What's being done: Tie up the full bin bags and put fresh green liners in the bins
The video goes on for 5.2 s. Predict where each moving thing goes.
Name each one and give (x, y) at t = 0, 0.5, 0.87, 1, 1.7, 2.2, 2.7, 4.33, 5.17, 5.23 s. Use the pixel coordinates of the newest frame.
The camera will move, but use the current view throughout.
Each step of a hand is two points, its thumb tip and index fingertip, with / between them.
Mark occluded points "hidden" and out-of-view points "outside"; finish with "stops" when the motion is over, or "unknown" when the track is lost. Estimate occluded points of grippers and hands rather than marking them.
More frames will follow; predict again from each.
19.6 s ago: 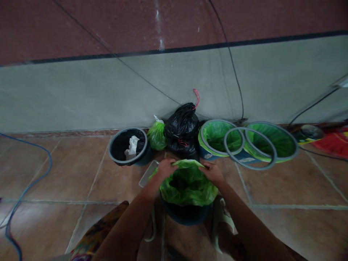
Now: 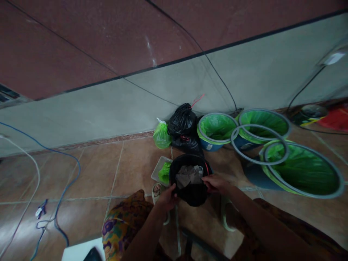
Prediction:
right hand: (202, 177)/(206, 182) (209, 164)/(211, 169) (201, 160)/(201, 163) (200, 156)/(199, 158) (217, 173)/(216, 176) (193, 166)/(187, 160) (182, 164)/(181, 167) (194, 164)/(195, 167) (189, 164)/(183, 165) (189, 163)/(182, 163)

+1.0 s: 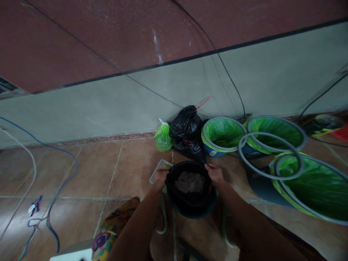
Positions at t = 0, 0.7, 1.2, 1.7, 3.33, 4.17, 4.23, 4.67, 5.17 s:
black drawstring bag of paper waste: (190, 186) (189, 189) (191, 200) (189, 193) (191, 188) stops
left hand: (170, 170)/(170, 170) (161, 187)/(161, 186) (181, 182)/(183, 178) (183, 172)/(190, 164) (192, 169)/(195, 175) (190, 175)/(194, 170) (190, 175)/(193, 170) (188, 171)/(188, 173) (183, 168)/(185, 173)
right hand: (203, 164)/(202, 166) (222, 185)/(220, 188) (198, 180)/(191, 172) (185, 175)/(184, 178) (197, 173)/(198, 177) (191, 173)/(185, 173) (191, 172)/(184, 171) (190, 171)/(188, 172) (200, 169)/(199, 172)

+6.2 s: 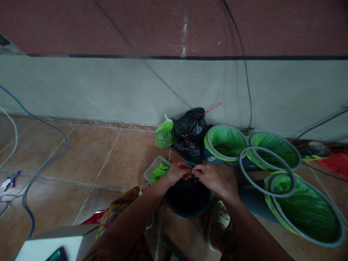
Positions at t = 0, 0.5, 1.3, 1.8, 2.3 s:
right hand: (193, 172)/(191, 177) (193, 171)/(185, 171) (195, 172)/(191, 176) (201, 182)/(195, 169) (192, 182)/(186, 183)

